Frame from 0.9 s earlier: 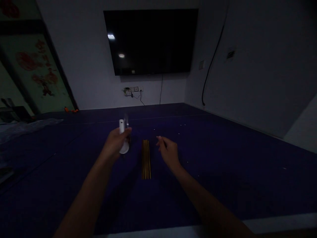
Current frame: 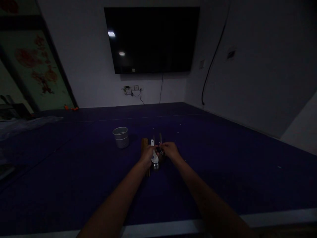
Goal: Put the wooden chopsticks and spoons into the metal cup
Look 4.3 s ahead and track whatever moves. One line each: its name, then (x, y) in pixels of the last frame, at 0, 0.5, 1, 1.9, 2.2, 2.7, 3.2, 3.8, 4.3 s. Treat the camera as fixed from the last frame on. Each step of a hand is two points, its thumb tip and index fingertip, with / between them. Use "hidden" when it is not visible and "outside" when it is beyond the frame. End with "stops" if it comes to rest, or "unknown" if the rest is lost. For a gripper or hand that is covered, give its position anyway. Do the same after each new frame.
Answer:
white ceramic spoon: (154, 153) (153, 153) (153, 152) (147, 148) (142, 145) (146, 147) (143, 147) stops
metal spoon: (160, 145) (161, 156) (162, 155) hidden hidden hidden hidden hidden hidden
metal spoon: (156, 165) (156, 165) (156, 164) (153, 158) (152, 152) stops
left hand: (158, 146)/(158, 147) (156, 146)/(156, 146) (156, 146)/(155, 146) (147, 141)/(147, 143) (142, 139)/(142, 139) (148, 140)/(149, 140) (144, 138)/(144, 140) stops
right hand: (160, 144)/(158, 149) (159, 149)/(158, 151) (160, 145)/(159, 147) (152, 149)/(149, 148) (148, 157)/(144, 153) (156, 153)/(152, 154) (156, 157)/(154, 159) (153, 159)/(152, 162) (152, 159)/(153, 158)

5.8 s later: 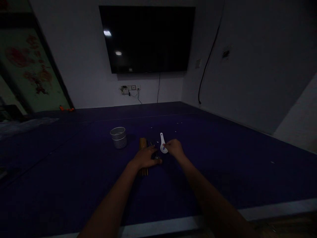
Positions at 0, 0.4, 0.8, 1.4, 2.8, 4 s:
white ceramic spoon: (163, 145) (159, 149) (157, 150) (151, 151) stops
pair of wooden chopsticks: (141, 156) (141, 156) (138, 156) (132, 158) stops
pair of wooden chopsticks: (144, 156) (144, 156) (141, 156) (135, 158) stops
pair of wooden chopsticks: (146, 156) (147, 156) (144, 156) (138, 158) stops
left hand: (163, 163)/(160, 151) (159, 162)/(157, 149) (154, 162)/(154, 150) (149, 162)/(148, 150) (141, 151)/(141, 146) (142, 150)/(141, 145)
right hand: (163, 145)/(165, 147) (159, 150)/(161, 150) (157, 150)/(158, 151) (153, 152)/(153, 153) stops

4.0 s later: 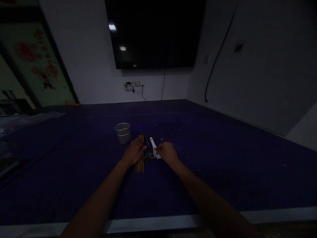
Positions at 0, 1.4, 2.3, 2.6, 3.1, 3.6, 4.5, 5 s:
metal cup: (123, 134) (149, 134) (169, 135) stops
left hand: (145, 146)/(145, 142) (153, 144)/(137, 126) (140, 143)/(141, 141) (139, 143)/(141, 142) (139, 144)/(141, 142) (136, 144)/(138, 143) (138, 147)/(136, 149) (138, 147)/(136, 149)
right hand: (155, 149)/(157, 152) (149, 144)/(154, 128) (163, 136)/(172, 130) (162, 138)/(171, 131) (162, 138)/(170, 131) (170, 130)/(176, 123) (158, 150)/(160, 151) (157, 150)/(158, 150)

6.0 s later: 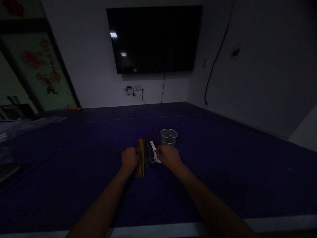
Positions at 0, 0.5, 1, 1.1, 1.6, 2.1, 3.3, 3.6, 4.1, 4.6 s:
pair of wooden chopsticks: (138, 158) (138, 158) (138, 158) (137, 158) (136, 157) (135, 157) (134, 157) (134, 156) (132, 154) (132, 152)
left hand: (138, 152)/(137, 154) (139, 151)/(137, 153) (138, 151)/(137, 153) (138, 151)/(136, 153) (138, 152)/(135, 154) (135, 152)/(134, 154) (136, 154)/(135, 155) (135, 153)/(135, 154) (133, 153)/(132, 153) (132, 152)/(130, 153)

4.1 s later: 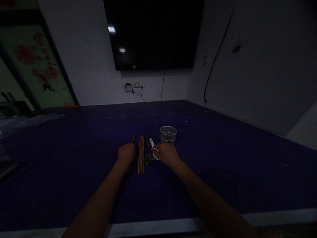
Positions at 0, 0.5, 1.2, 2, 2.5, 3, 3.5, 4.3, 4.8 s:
pair of wooden chopsticks: (131, 151) (131, 150) (137, 135) (154, 137) (153, 138) (156, 138) (161, 130) (185, 121) (179, 123)
left hand: (132, 150)/(131, 150) (131, 149)/(129, 150) (136, 133)/(139, 139) (153, 141)/(155, 146) (154, 143)/(156, 146) (159, 148)/(160, 148) (157, 146)/(158, 144) (150, 145)/(152, 146) (147, 144)/(150, 145)
right hand: (153, 149)/(154, 149) (152, 149)/(153, 150) (148, 146)/(149, 149) (154, 138)/(152, 141) (154, 139)/(152, 142) (156, 139)/(156, 144) (158, 136)/(160, 142) (179, 124)/(179, 128) (175, 127)/(176, 131)

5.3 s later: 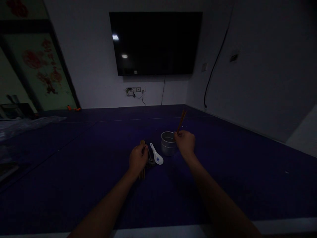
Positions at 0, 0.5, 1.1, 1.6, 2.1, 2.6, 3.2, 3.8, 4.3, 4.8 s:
left hand: (147, 148)/(149, 149) (141, 148)/(143, 148) (142, 148)/(143, 148) (142, 149)/(143, 150) (140, 151)/(140, 152) (141, 153)/(141, 152) (141, 153)/(141, 153) (141, 153)/(141, 154) (141, 154)/(139, 153) (141, 153)/(137, 156)
right hand: (175, 132)/(175, 136) (176, 134)/(177, 138) (176, 135)/(176, 137) (174, 134)/(175, 135) (188, 130)/(185, 126) (147, 160)/(147, 161) stops

